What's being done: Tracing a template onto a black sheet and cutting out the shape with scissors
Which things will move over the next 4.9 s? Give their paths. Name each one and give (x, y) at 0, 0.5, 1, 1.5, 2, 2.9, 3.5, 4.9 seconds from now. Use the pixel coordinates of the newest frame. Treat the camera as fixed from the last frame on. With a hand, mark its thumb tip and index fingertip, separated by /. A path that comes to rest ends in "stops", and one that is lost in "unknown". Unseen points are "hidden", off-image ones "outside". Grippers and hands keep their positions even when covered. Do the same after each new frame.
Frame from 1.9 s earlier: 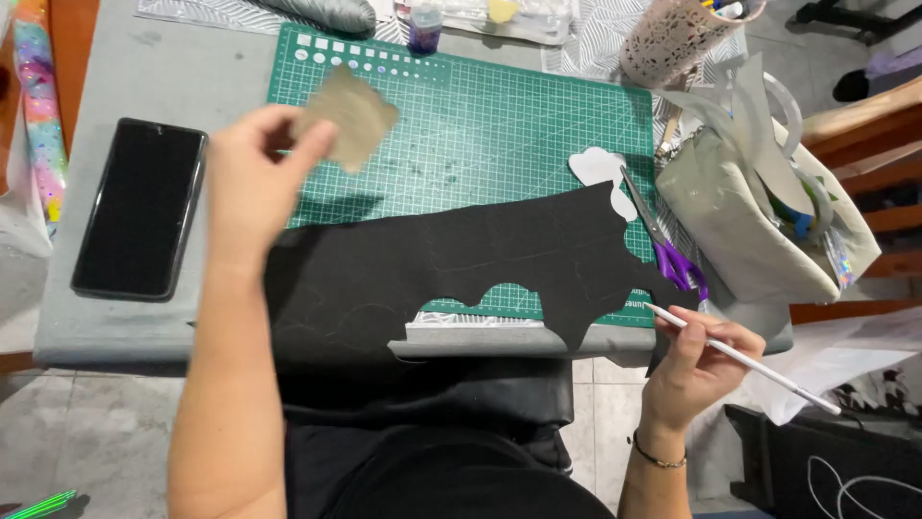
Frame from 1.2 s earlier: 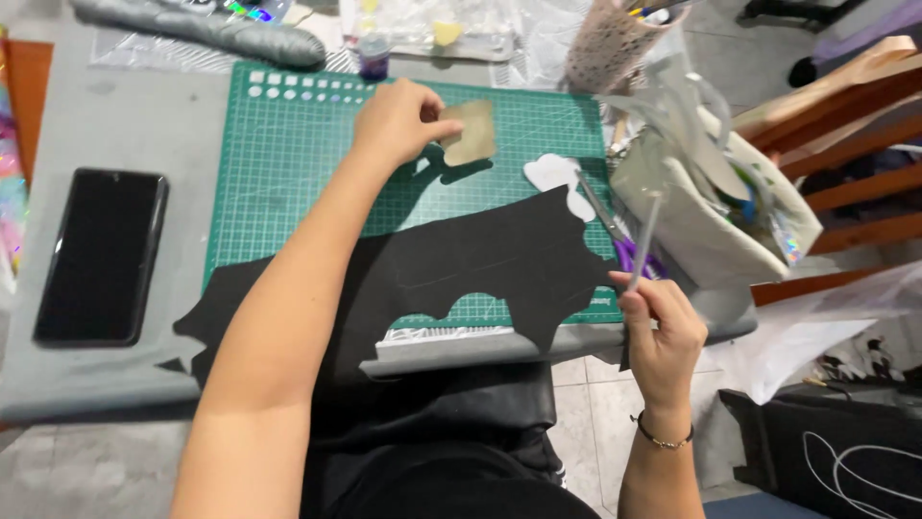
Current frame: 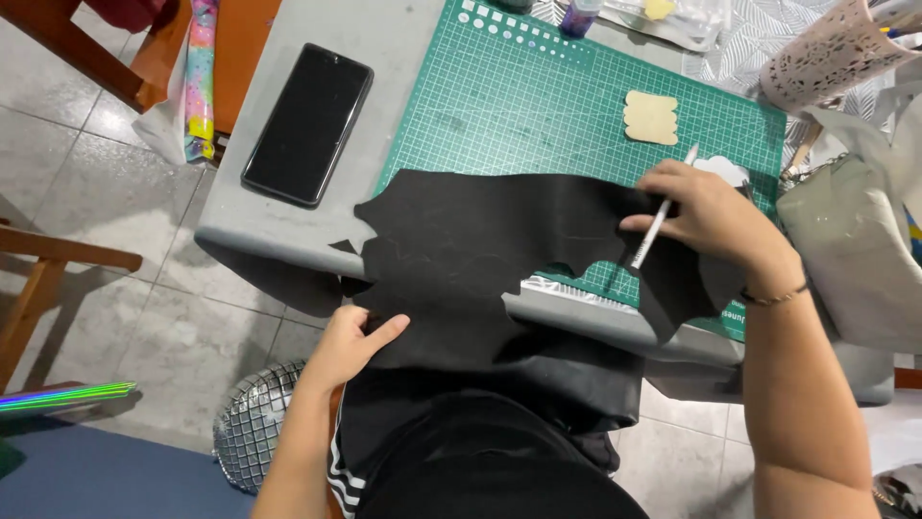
white pen: (664, 209) (747, 189) (669, 222) (705, 258) outside outside outside (757, 285)
black sheet: (519, 238) (570, 186) (577, 185) (587, 194) (553, 202) stops
cream fabric pouch: (857, 259) (857, 259) (857, 259) (857, 259) (857, 259) (900, 259) (887, 255) (871, 240)
left hand: (406, 320)/(355, 334) (412, 249)/(405, 199) (452, 243)/(447, 182) (582, 235)/(602, 172) (712, 265)/(758, 198) (878, 205)/(903, 218) (880, 218)/(915, 213) (380, 225)/(392, 207)
right hand: (626, 230)/(637, 204) (699, 179)/(730, 144) (645, 211)/(653, 157) (668, 246)/(668, 223) outside outside outside (735, 210)/(725, 207)

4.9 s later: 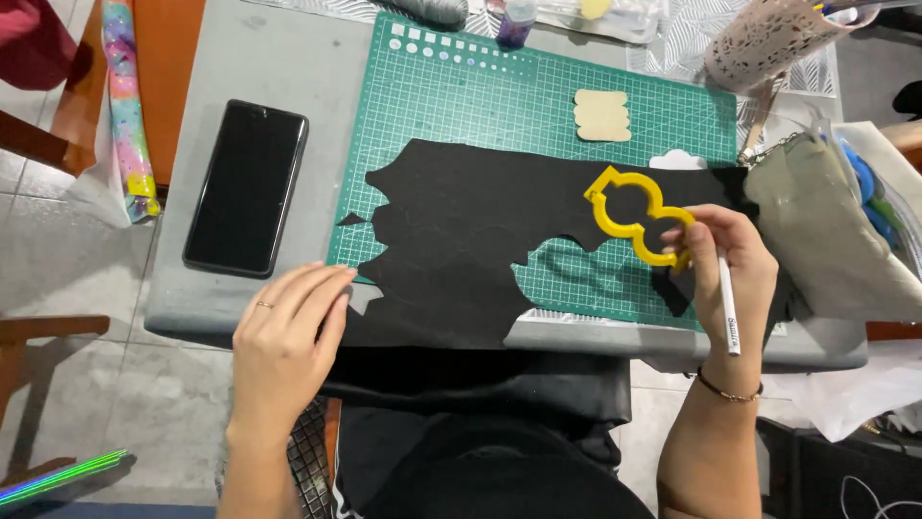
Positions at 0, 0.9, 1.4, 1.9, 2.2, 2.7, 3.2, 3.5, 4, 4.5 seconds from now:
white pen: (726, 291) (606, 187) (593, 182) (619, 179) (636, 178) (611, 184) (598, 187) (602, 187) (618, 184) (602, 180)
yellow goggle-shaped cutter: (641, 218) (507, 168) (505, 159) (529, 147) (548, 142) (519, 164) (506, 169) (506, 169) (523, 167) (506, 167)
left hand: (341, 293)/(349, 273) (434, 215)/(427, 150) (449, 209)/(433, 140) (449, 212)/(425, 140) (446, 212)/(421, 145) (446, 212)/(421, 154) (473, 199)/(462, 147) (476, 193)/(465, 149) stops
right hand: (695, 220)/(685, 215) (560, 183)/(563, 139) (549, 177)/(552, 150) (572, 166)/(580, 139) (591, 163)/(600, 133) (564, 178)/(567, 148) (552, 188)/(554, 155) (558, 186)/(556, 159) (572, 183)/(571, 156) (555, 180)/(554, 154)

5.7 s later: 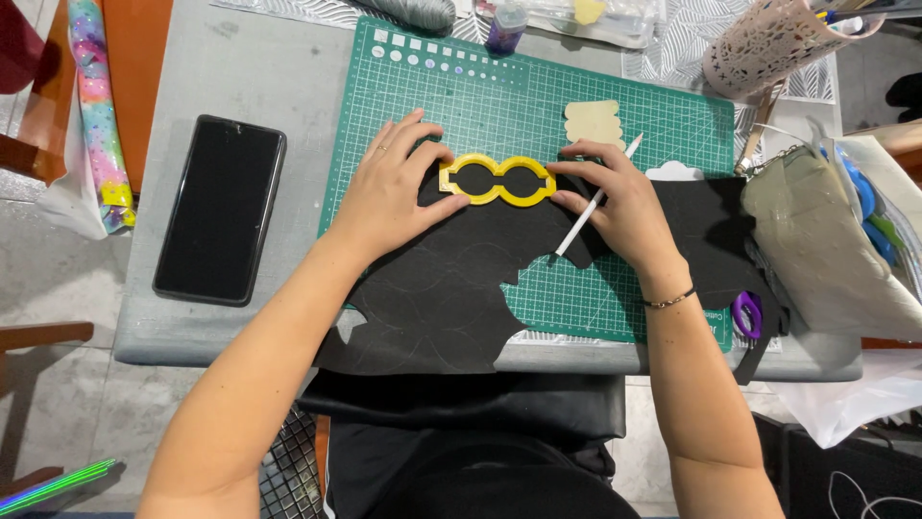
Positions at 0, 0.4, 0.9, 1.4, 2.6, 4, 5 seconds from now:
white pen: (598, 196) (599, 194) (538, 123) (523, 146) (524, 139) (546, 115) (522, 131)
left hand: (470, 202)/(450, 161) (478, 203)/(476, 154) (475, 201)/(476, 158) stops
right hand: (549, 195)/(549, 166) (551, 192)/(554, 163) (485, 149)/(509, 140) (472, 154)/(495, 152) (473, 149)/(492, 151) (503, 141)/(518, 138) (470, 149)/(487, 149)

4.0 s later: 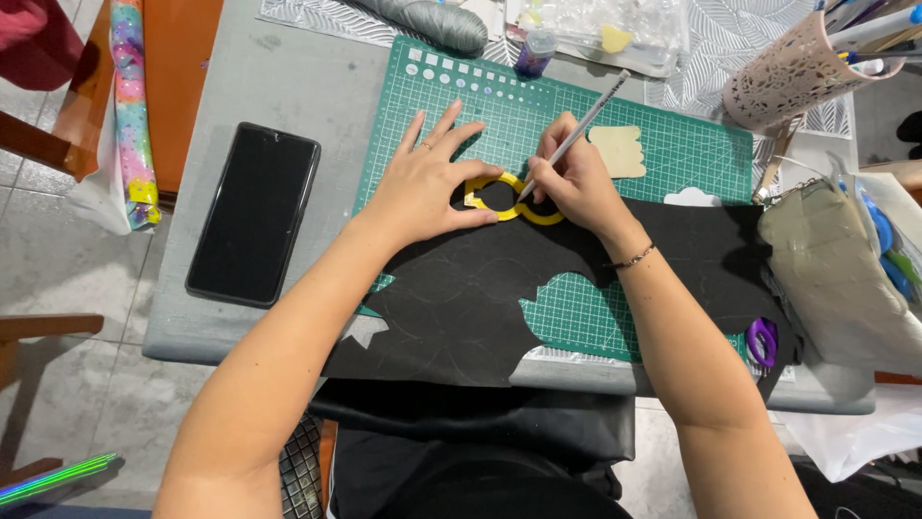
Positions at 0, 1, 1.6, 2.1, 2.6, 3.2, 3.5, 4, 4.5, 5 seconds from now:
white pen: (573, 137) (550, 151) (564, 137) (563, 157) (571, 170) (556, 170) (582, 173) (592, 182) (604, 167) (594, 168)
right hand: (530, 160)/(545, 158) (498, 167)/(514, 167) (524, 159)/(538, 160) (507, 163)/(531, 162) (526, 161)/(545, 168) (498, 171)/(520, 173) (533, 168)/(552, 175) (539, 174)/(559, 184) (554, 164)/(569, 172) (541, 171)/(557, 175)

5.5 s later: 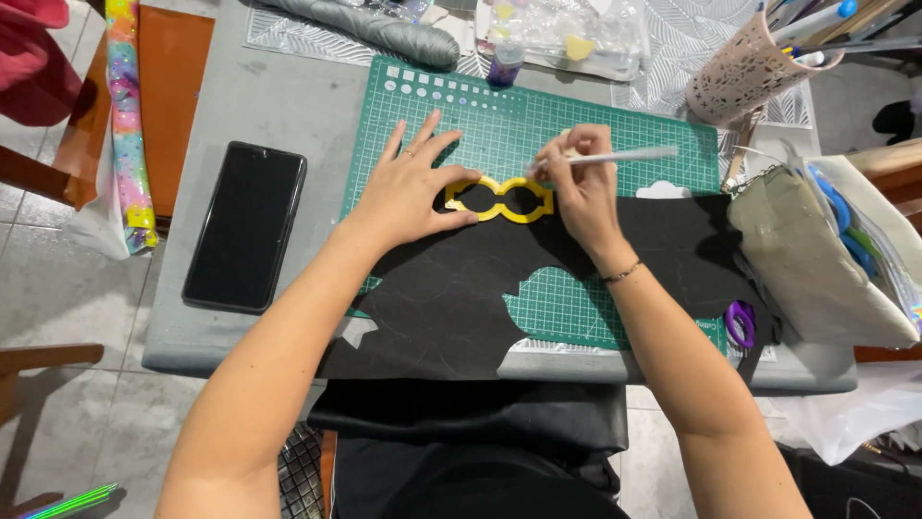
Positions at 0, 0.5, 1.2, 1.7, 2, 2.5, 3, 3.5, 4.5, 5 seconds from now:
white pen: (605, 157) (571, 223) (634, 131) (584, 171) (580, 171) (597, 180) (596, 175) (594, 181) (592, 175) (601, 184)
left hand: (478, 219)/(476, 178) (500, 220)/(489, 173) (522, 224)/(517, 180) stops
right hand: (550, 149)/(562, 147) (527, 223)/(529, 182) (584, 142)/(593, 130) (529, 176)/(547, 177) (525, 177)/(545, 178) (549, 173)/(564, 181) (544, 172)/(560, 180) (538, 177)/(555, 182) (536, 174)/(553, 178) (558, 179)/(572, 186)

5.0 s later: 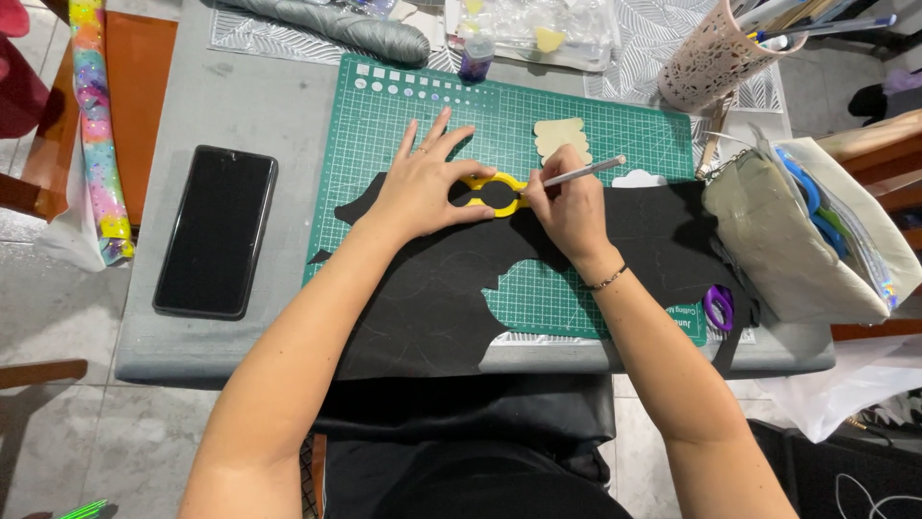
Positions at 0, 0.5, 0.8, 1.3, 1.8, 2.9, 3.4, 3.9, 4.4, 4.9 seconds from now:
white pen: (575, 174) (573, 164) (567, 160) (581, 156) (577, 150) (547, 157) (563, 142) (543, 153) (787, 154) (776, 329)
yellow goggle-shaped cutter: (477, 193) (477, 193) (476, 194) (477, 193) (477, 193) (477, 194) (477, 194) (477, 194) (483, 163) (578, 121)
left hand: (497, 218)/(491, 177) (498, 216)/(491, 176) (496, 218)/(489, 176) (498, 217)/(491, 174) (497, 217)/(490, 175) (496, 215)/(491, 175) (498, 214)/(491, 173) (495, 215)/(490, 174) (499, 194)/(494, 147) (590, 150)/(593, 93)
right hand: (532, 171)/(547, 178) (530, 172)/(546, 173) (530, 170)/(543, 174) (533, 167)/(547, 172) (529, 163)/(543, 168) (498, 170)/(513, 171) (519, 166)/(532, 169) (490, 173)/(508, 174) (721, 127)/(737, 137) (744, 301)/(750, 294)

